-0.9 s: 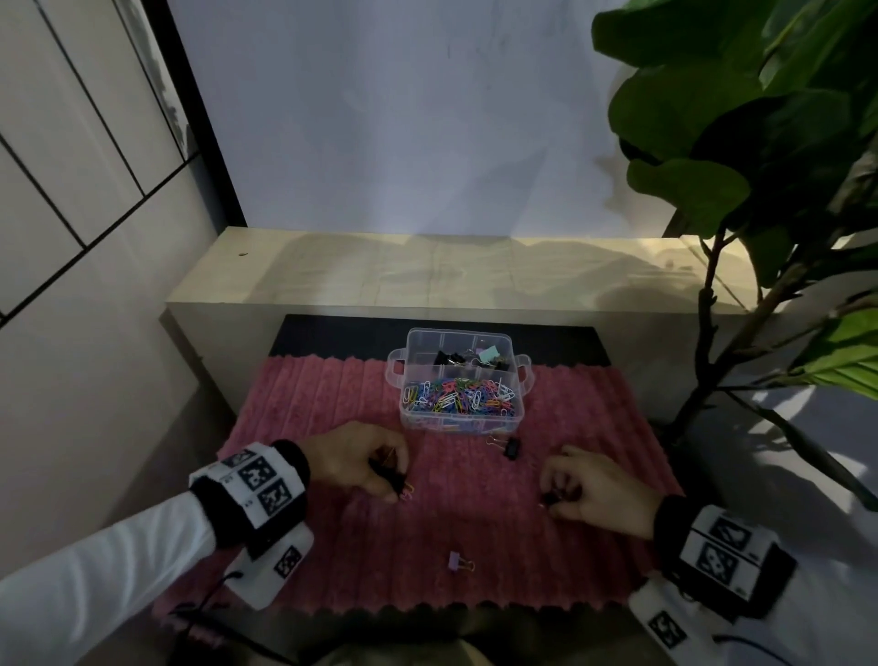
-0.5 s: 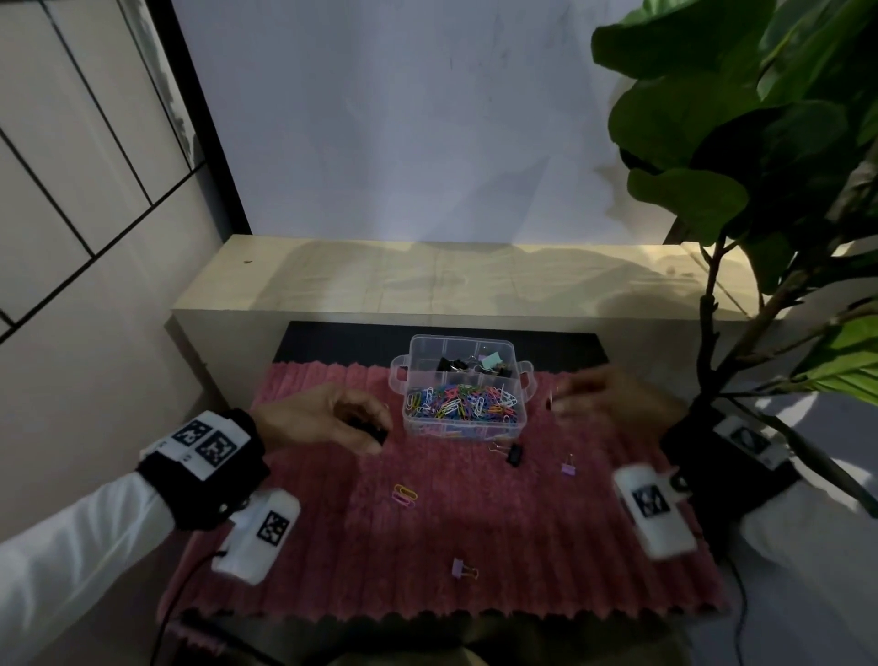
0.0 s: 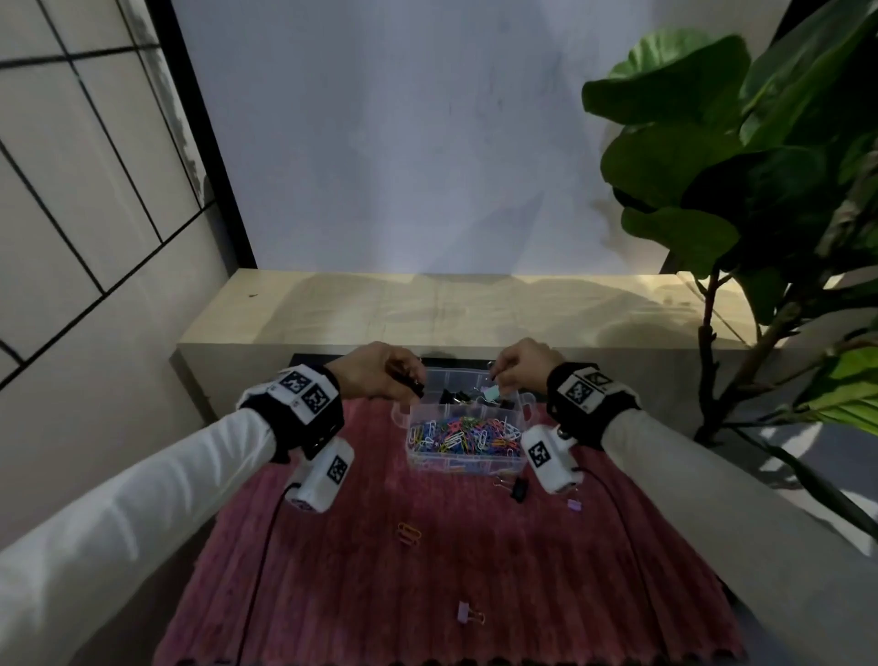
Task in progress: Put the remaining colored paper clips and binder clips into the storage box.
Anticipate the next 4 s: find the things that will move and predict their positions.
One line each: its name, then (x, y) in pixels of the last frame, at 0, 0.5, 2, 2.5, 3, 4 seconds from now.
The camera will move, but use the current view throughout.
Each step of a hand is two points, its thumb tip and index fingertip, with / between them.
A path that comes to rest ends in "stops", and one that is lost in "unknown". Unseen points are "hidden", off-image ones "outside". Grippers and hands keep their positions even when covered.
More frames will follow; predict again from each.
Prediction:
large black binder clip: (407, 380) (435, 381) (405, 471) stops
black binder clip: (517, 489) (517, 489) (521, 498) (531, 446) (490, 368) hidden
lilac binder clip: (468, 612) (468, 612) (468, 612) (468, 612) (468, 612) (398, 401)
small bunch of colored paper clips: (409, 534) (409, 534) (411, 535) (435, 431) hidden hidden
left hand: (416, 403)/(423, 384) (437, 397)/(446, 379) (411, 534)/(410, 529) (431, 430)/(441, 421) (442, 566)/(460, 553) (401, 412)/(403, 401)
right hand: (496, 381)/(492, 377) (556, 394)/(545, 400) (516, 502)/(500, 485) (534, 454)/(528, 449) (488, 365)/(488, 362) (506, 416)/(516, 430)

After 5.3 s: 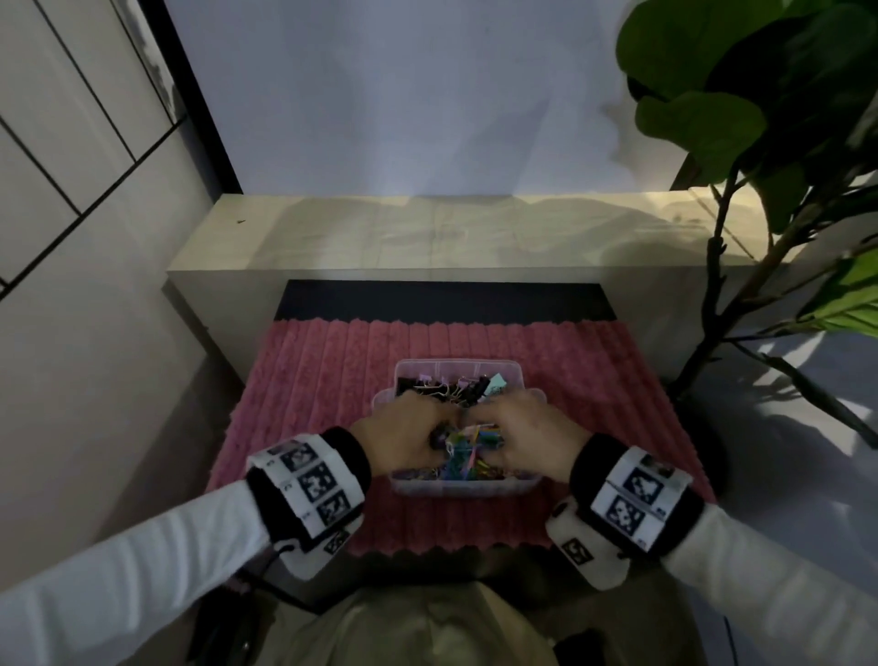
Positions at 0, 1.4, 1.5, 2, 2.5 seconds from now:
left hand: (444, 453)/(455, 426) (400, 417)/(404, 368) (401, 417)/(403, 369) (377, 422)/(380, 429) (370, 412)/(374, 422)
right hand: (476, 454)/(458, 424) (464, 415)/(461, 409) (460, 402)/(459, 401) (537, 382)/(555, 384) (520, 396)/(516, 409)

